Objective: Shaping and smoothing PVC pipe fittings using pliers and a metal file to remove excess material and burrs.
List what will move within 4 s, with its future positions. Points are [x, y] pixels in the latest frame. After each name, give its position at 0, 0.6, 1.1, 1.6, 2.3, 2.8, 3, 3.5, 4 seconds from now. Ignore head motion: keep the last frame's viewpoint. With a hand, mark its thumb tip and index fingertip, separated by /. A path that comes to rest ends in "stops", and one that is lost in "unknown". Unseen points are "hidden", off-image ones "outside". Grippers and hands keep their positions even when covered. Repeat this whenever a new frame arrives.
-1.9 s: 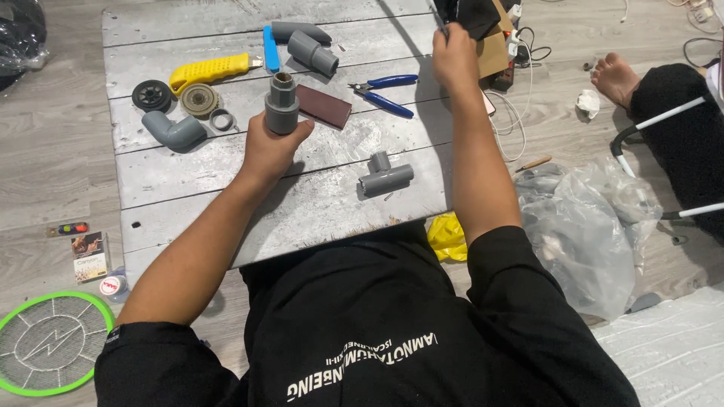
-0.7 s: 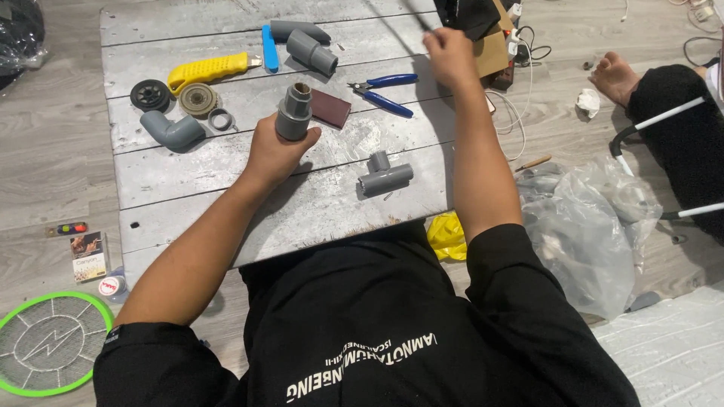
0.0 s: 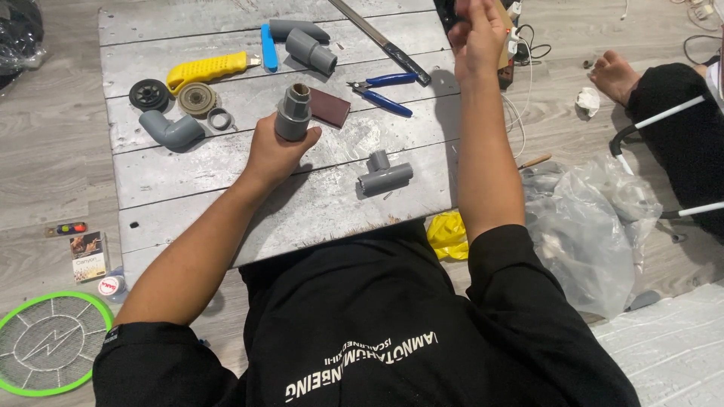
gray PVC reducer fitting: [294, 113] [298, 114] [298, 114] [300, 116] [298, 114] [279, 100] [273, 97] [254, 88] [251, 88]
long flat metal blade with black grip: [374, 34] [374, 34] [374, 34] [374, 34] [374, 34] [377, 12] [376, 14] [257, 60] [273, 72]
left hand: [318, 134]/[307, 129] [320, 135]/[309, 133] [319, 137]/[310, 130] [320, 137]/[311, 132] [319, 137]/[311, 130] [308, 124]/[299, 125] [304, 120]/[293, 123] [288, 109]/[282, 114] [289, 110]/[279, 106]
right hand: [476, 2]/outside outside outside [468, 1]/outside [411, 51]/[420, 36] [410, 38]/[415, 33] [390, 36]/[399, 29] [353, 67]/[363, 88] [349, 76]/[363, 92]

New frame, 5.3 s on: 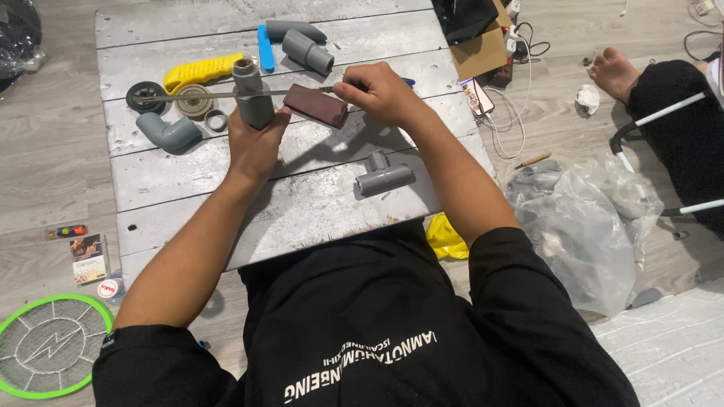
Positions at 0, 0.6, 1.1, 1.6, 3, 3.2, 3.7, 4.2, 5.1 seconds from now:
gray PVC reducer fitting: [253, 96] [255, 93] [263, 101] [264, 98] [263, 96] [263, 97] [267, 100] [270, 100] [273, 99]
long flat metal blade with black grip: [244, 95] [242, 94] [255, 100] [250, 110] [245, 92] [246, 90] [248, 98] [248, 95] [252, 85]
left hand: [287, 111]/[280, 117] [287, 112]/[283, 118] [291, 115]/[281, 120] [298, 116]/[286, 127] [289, 118]/[278, 124] [289, 118]/[279, 124] [297, 119]/[287, 125] [298, 120]/[289, 122] [303, 124]/[290, 127]
right hand: [335, 91]/[351, 101] [331, 98]/[344, 104] [340, 78]/[357, 103] [333, 90]/[352, 94] [331, 83]/[344, 99] [331, 86]/[344, 101] [328, 99]/[333, 97] [329, 99]/[336, 99] [329, 99]/[345, 111]

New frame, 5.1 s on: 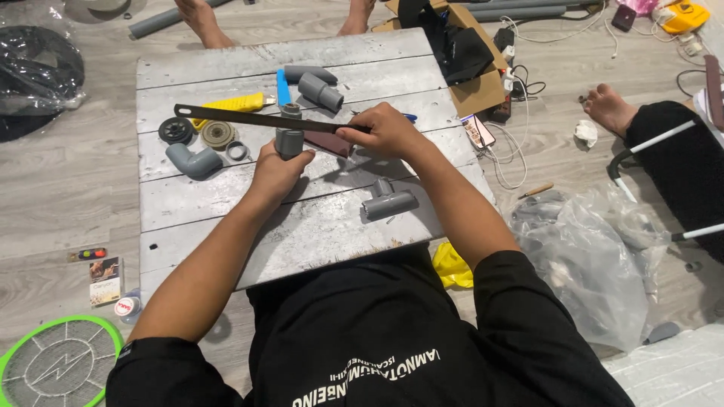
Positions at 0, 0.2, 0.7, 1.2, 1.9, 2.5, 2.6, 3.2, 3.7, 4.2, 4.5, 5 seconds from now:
gray PVC reducer fitting: [290, 132] [289, 133] [291, 132] [286, 129] [295, 134] [300, 139] [301, 139] [303, 138] [299, 135] [278, 129] [280, 131] [290, 134]
long flat metal blade with black grip: [273, 121] [273, 120] [273, 122] [279, 124] [276, 144] [280, 152] [281, 154] [289, 173] [281, 167] [276, 129] [276, 129] [269, 133]
left hand: [314, 153]/[303, 156] [314, 152]/[304, 156] [316, 153]/[306, 154] [308, 153]/[303, 151] [313, 159]/[310, 164] [317, 164]/[311, 156] [317, 165]/[311, 150] [318, 167]/[313, 151] [316, 164]/[311, 149] [307, 145]/[298, 143] [306, 146]/[298, 142] [311, 153]/[304, 147]
right hand: [337, 132]/[352, 142] [337, 131]/[351, 141] [337, 131]/[347, 140] [348, 131]/[347, 127] [350, 136]/[343, 120] [347, 141]/[344, 130] [347, 142]/[344, 132] [346, 150]/[345, 137] [351, 147]/[342, 133] [342, 134]/[350, 135] [341, 135]/[349, 139] [338, 137]/[346, 142]

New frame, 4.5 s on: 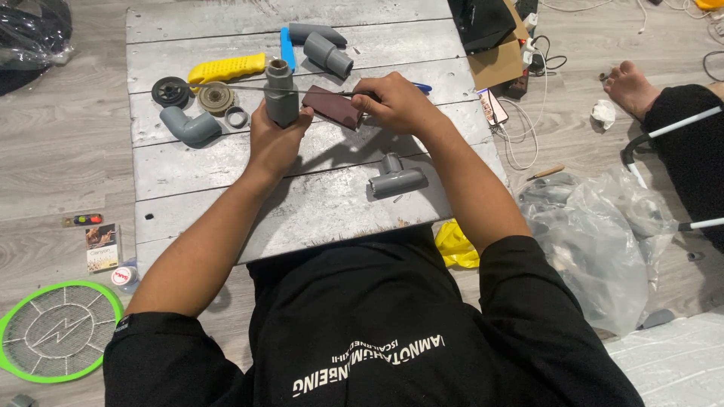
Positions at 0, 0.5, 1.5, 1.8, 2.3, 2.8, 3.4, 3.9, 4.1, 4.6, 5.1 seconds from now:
gray PVC reducer fitting: [282, 94] [292, 98] [294, 98] [294, 98] [294, 98] [295, 99] [280, 89] [278, 85] [292, 94] [309, 101] [279, 103]
long flat metal blade with black grip: [277, 90] [270, 95] [268, 93] [268, 93] [268, 93] [269, 94] [275, 84] [282, 79] [282, 92] [249, 119] [286, 113]
left hand: [311, 112]/[301, 107] [315, 121]/[308, 113] [316, 121]/[309, 113] [316, 122]/[308, 114] [316, 122]/[310, 113] [316, 123]/[310, 114] [308, 115]/[304, 110] [306, 112]/[299, 102] [313, 121]/[310, 109] [324, 128]/[319, 106] [310, 118]/[303, 110]
right hand: [349, 101]/[358, 106] [346, 103]/[355, 109] [347, 105]/[354, 113] [347, 105]/[354, 112] [346, 105]/[353, 110] [347, 106]/[353, 110] [351, 94]/[362, 102] [368, 70]/[386, 104] [359, 78]/[379, 111] [350, 88]/[361, 110] [373, 73]/[379, 95]

